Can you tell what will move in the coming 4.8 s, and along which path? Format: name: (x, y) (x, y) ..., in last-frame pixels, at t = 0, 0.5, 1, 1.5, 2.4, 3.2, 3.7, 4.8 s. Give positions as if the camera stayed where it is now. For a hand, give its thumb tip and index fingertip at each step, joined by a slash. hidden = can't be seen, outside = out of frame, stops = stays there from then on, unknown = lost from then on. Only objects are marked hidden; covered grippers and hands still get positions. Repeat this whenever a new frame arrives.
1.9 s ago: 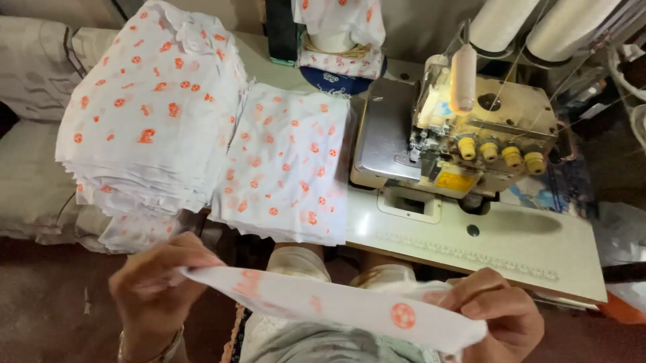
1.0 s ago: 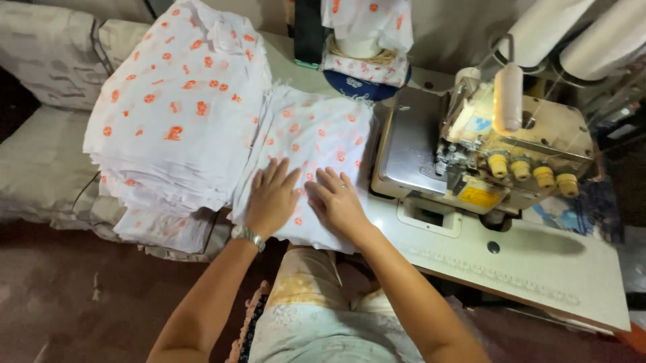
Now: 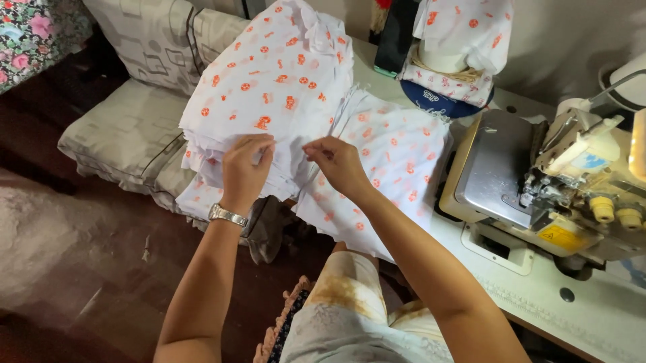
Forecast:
white fabric piece with orange print: (271, 79) (270, 74) (269, 71) (271, 70) (272, 69) (225, 34) (86, 39) (234, 61)
left hand: (271, 145)/(273, 142) (265, 138)/(254, 103) (265, 126)/(266, 122) (268, 130)/(268, 124) (269, 128)/(278, 97) (157, 36)/(180, 17) (19, 13)/outside unknown
right hand: (307, 151)/(305, 149) (277, 131)/(276, 128) (286, 128)/(283, 115) (278, 128)/(278, 122) (274, 121)/(279, 117) (281, 140)/(276, 128) (274, 118)/(265, 101) (296, 122)/(279, 113)

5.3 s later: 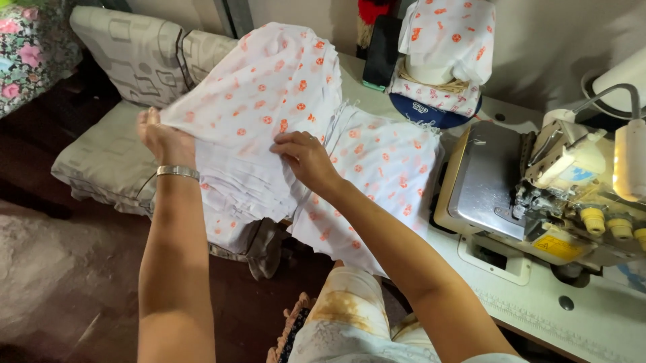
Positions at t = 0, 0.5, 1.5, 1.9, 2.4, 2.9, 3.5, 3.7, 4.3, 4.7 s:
left hand: (160, 105)/(141, 106) (252, 153)/(257, 147) (250, 136)/(255, 134) (252, 129)/(255, 127) (245, 131)/(245, 125) (248, 131)/(251, 128) (254, 113)/(260, 111) (253, 117)/(257, 114) (223, 91)/(224, 91) (249, 118)/(256, 110)
right hand: (282, 153)/(274, 152) (274, 147)/(270, 148) (273, 147)/(270, 145) (268, 145)/(270, 141) (269, 144)/(265, 136) (260, 141)/(263, 135) (261, 120)/(261, 119) (261, 118)/(263, 117) (255, 122)/(257, 122) (256, 115)/(258, 114)

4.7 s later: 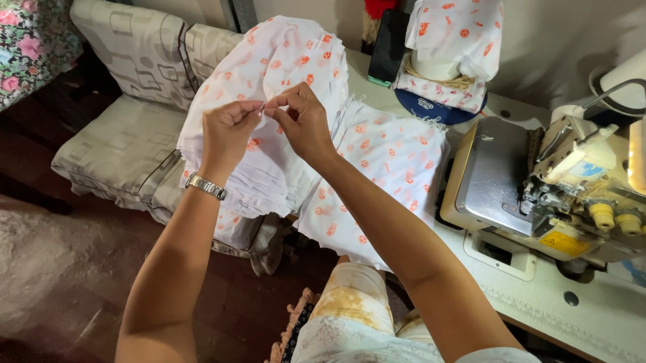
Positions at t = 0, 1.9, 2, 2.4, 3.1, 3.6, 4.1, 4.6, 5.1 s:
white fabric piece with orange print: (271, 73) hidden (439, 229) (575, 341) (580, 308) (580, 313) (529, 286) (603, 327) (550, 298)
right hand: (266, 108)/(268, 108) (515, 213)/(496, 217) (529, 230)/(508, 227) (594, 311)/(564, 268) (578, 282)/(578, 289) (574, 297)/(566, 296) (530, 297)/(513, 297) (579, 334)/(592, 325) (521, 290)/(534, 293)

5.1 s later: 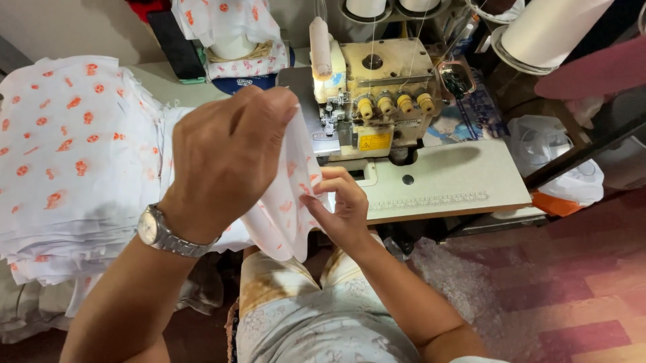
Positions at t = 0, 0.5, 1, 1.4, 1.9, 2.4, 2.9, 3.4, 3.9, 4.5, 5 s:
white fabric piece with orange print: (286, 192) (275, 183) (272, 180) (294, 174) (300, 205) (267, 216) (294, 185) (296, 189) (295, 189) (296, 193) (302, 196)
left hand: (282, 100)/(284, 109) (256, 94)/(258, 98) (235, 90)/(234, 96) (208, 111)/(214, 117) (214, 161)/(218, 163) (208, 122)/(207, 116) (319, 122)/(319, 121) (316, 125)/(316, 124) (315, 123)/(317, 123) (319, 127)/(323, 127) (324, 137)/(315, 135)
right hand: (304, 197)/(314, 194) (316, 207)/(319, 204) (335, 201)/(335, 202) (385, 167)/(388, 166) (371, 217)/(357, 223) (332, 237)/(328, 233) (334, 191)/(345, 179) (327, 171)/(334, 169) (325, 174)/(330, 172) (327, 184)/(339, 182) (327, 190)/(330, 189)

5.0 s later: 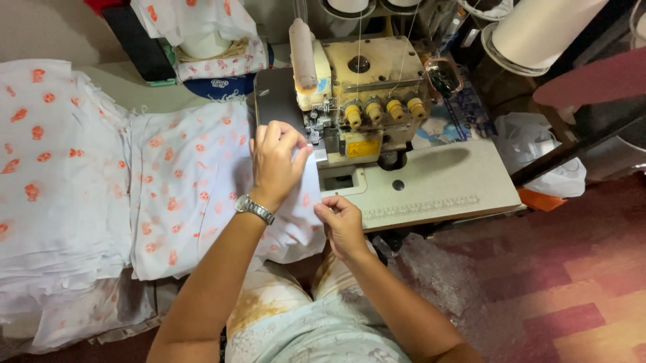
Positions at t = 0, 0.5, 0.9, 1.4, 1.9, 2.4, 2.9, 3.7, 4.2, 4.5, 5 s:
white fabric piece with orange print: (288, 214) (251, 203) (258, 200) (258, 200) (255, 200) (262, 198) (270, 211) (273, 220) (270, 216) (267, 212) (260, 209)
left hand: (309, 149)/(300, 148) (307, 172)/(305, 151) (320, 166)/(324, 144) (319, 164)/(324, 141) (310, 177)/(314, 157) (307, 219)/(311, 203) (299, 259)/(310, 251) (321, 314)/(312, 291) (270, 261)/(278, 257) (261, 234)/(264, 229) (259, 232)/(263, 230)
right hand: (315, 205)/(318, 203) (323, 208)/(325, 208) (326, 196)/(328, 198) (325, 194)/(328, 192) (481, 345)/(484, 342) (382, 311)/(385, 297) (332, 199)/(331, 186) (319, 262)/(305, 267) (313, 267)/(310, 246) (273, 248)/(273, 228) (269, 235)/(266, 239)

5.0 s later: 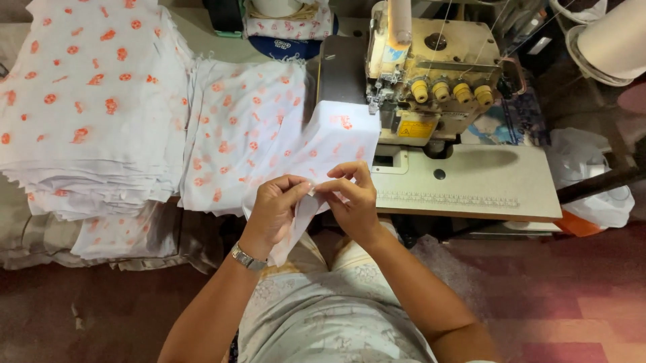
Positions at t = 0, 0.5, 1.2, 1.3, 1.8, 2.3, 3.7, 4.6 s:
white fabric piece with orange print: (315, 161) (314, 158) (313, 157) (312, 157) (312, 157) (312, 157) (322, 184) (322, 185)
left hand: (308, 184)/(311, 183) (310, 182)/(311, 177) (301, 174)/(304, 174) (297, 174)/(303, 172) (297, 183)/(303, 175) (299, 190)/(307, 180) (362, 272)/(352, 272) (359, 269)/(348, 273)
right hand: (320, 186)/(318, 189) (315, 181)/(314, 181) (305, 180)/(306, 180) (303, 178)/(306, 176) (303, 177)/(308, 176) (305, 180)/(314, 179) (368, 158)/(374, 158) (370, 145)/(366, 154)

